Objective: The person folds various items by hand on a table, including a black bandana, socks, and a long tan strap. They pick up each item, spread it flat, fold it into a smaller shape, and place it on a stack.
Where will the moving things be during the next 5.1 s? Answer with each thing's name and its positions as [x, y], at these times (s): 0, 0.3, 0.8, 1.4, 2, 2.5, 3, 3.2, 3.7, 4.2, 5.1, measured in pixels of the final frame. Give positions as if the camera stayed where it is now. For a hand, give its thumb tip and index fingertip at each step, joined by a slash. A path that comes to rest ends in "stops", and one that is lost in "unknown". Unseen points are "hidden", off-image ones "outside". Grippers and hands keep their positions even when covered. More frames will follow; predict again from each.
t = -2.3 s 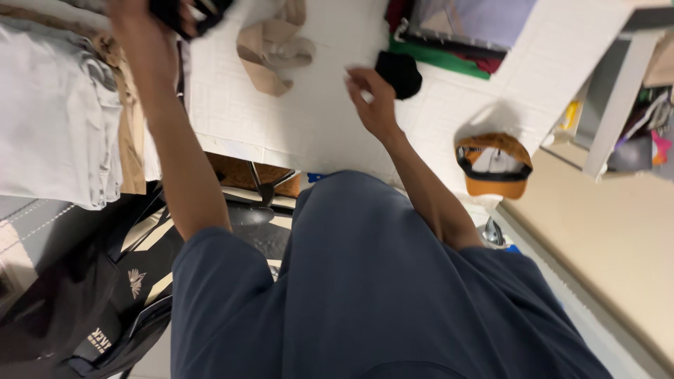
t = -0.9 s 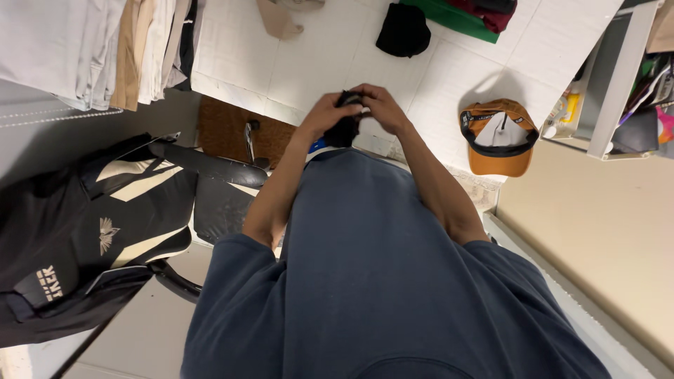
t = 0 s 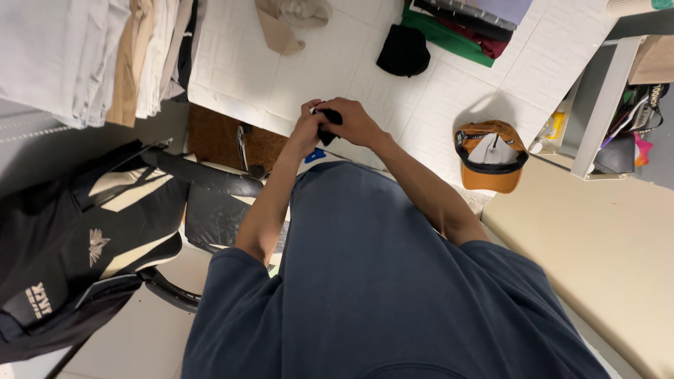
black sock bundle: [329, 124] [275, 78] [222, 83] [225, 103] stops
dark gray underwear: hidden hidden hidden outside outside [335, 32] [372, 36] [383, 82] [366, 107] [392, 107] [375, 110]
left hand: [323, 117]/[319, 102] [264, 79]/[270, 75] [224, 87]/[204, 61] outside unknown
right hand: [324, 126]/[318, 104] [334, 101]/[331, 86] [352, 93]/[353, 88] [352, 80]/[349, 73] outside [395, 61]/[398, 43] [465, 61]/[461, 68] [448, 97]/[442, 93] [423, 137]/[428, 130] [384, 131]/[396, 118] [382, 149]/[380, 134]

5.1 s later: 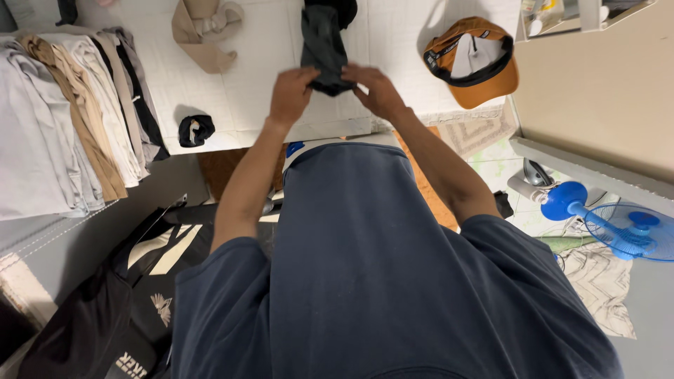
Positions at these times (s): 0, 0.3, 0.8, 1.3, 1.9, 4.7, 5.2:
dark gray underwear: [325, 53] [328, 64] [328, 55] [339, 7] outside hidden hidden
black paisley bandana: hidden hidden hidden hidden hidden outside [332, 23]
left hand: [310, 86]/[319, 70] [311, 82]/[309, 71] [326, 55]/[309, 48] [335, 10]/outside [339, 8]/outside unknown
right hand: [354, 91]/[342, 76] [349, 85]/[345, 71] [331, 61]/[353, 53] [351, 9]/outside [337, 13]/outside outside unknown

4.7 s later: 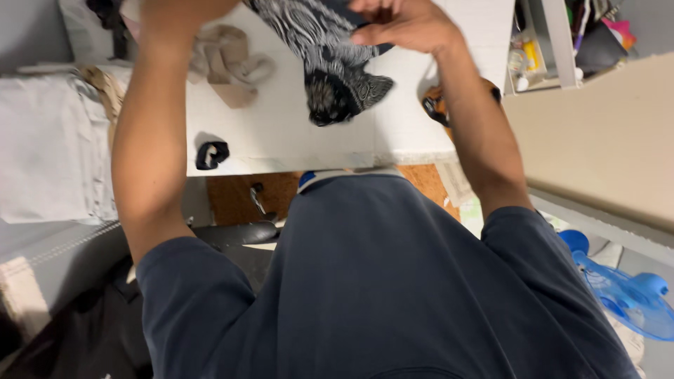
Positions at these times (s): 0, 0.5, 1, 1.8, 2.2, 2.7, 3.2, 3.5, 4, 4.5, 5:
black paisley bandana: [329, 55] [367, 77] [399, 96] [382, 121] [391, 118] [376, 131] [360, 113] [359, 105] stops

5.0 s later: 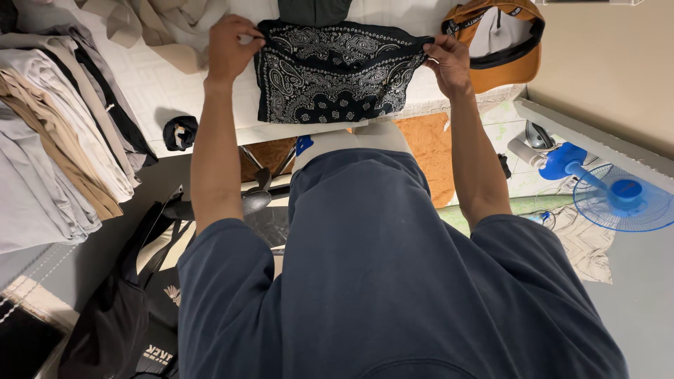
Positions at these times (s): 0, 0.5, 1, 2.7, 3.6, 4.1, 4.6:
black paisley bandana: [337, 72] [336, 70] [252, 88] [318, 83] [313, 87] [330, 75] [332, 72]
left hand: [263, 42]/[261, 35] [219, 69]/[214, 61] [130, 96]/[129, 93] [205, 43]/[202, 52] [213, 45]/[208, 34] unknown
right hand: [426, 45]/[431, 44] [457, 50]/[459, 47] [653, 60]/[649, 70] unknown

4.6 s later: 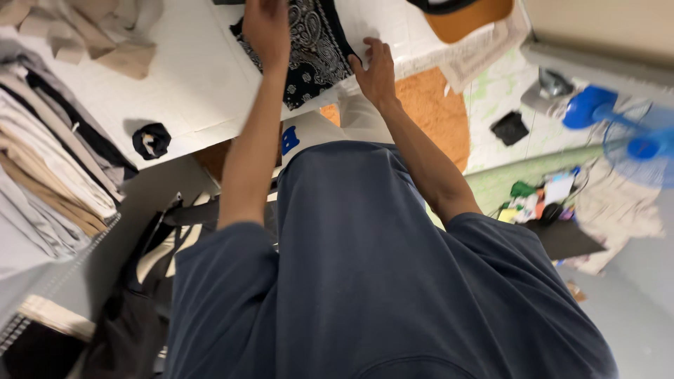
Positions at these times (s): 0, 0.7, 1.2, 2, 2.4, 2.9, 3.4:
black paisley bandana: [311, 51] [310, 62] [296, 53] [308, 36] [312, 41] [314, 41] [270, 21]
left hand: [282, 12]/[266, 8] [280, 106]/[276, 102] [259, 68]/[248, 69] [293, 66]/[285, 67] [297, 55]/[279, 49] [314, 43]/[289, 52] [246, 13]/[225, 13]
right hand: [353, 58]/[364, 46] [358, 73]/[355, 60] [327, 36]/[336, 25] [303, 45]/[301, 36] [328, 27]/[334, 9] [315, 41]/[332, 37] [288, 1]/[289, 7]

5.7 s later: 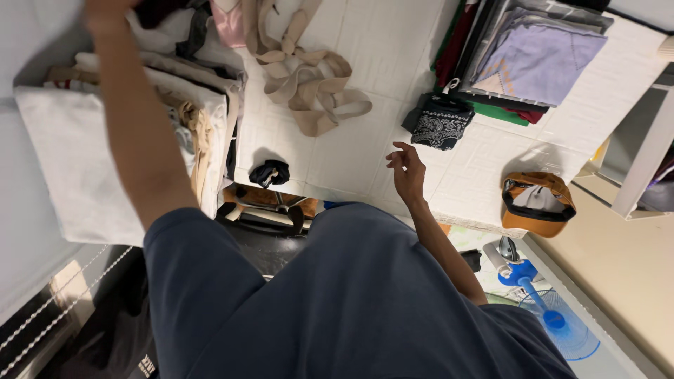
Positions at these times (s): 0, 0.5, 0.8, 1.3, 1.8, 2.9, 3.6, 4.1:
pink garment with straps: [229, 23] [229, 23] [252, 36] [288, 56] [310, 107] [310, 107] hidden hidden
white sock: hidden [230, 12] [270, 31] [325, 56] [357, 87] [443, 192] [440, 196] [437, 171]
white and black sock: hidden hidden hidden [326, 124] [338, 148] [364, 197] stops
right hand: [396, 156]/[395, 145] [398, 173]/[398, 163] [396, 171]/[394, 162] [404, 174]/[401, 166] [391, 151]/[407, 131] [474, 219]/[491, 202] [460, 228]/[467, 224] [458, 190]/[461, 184]

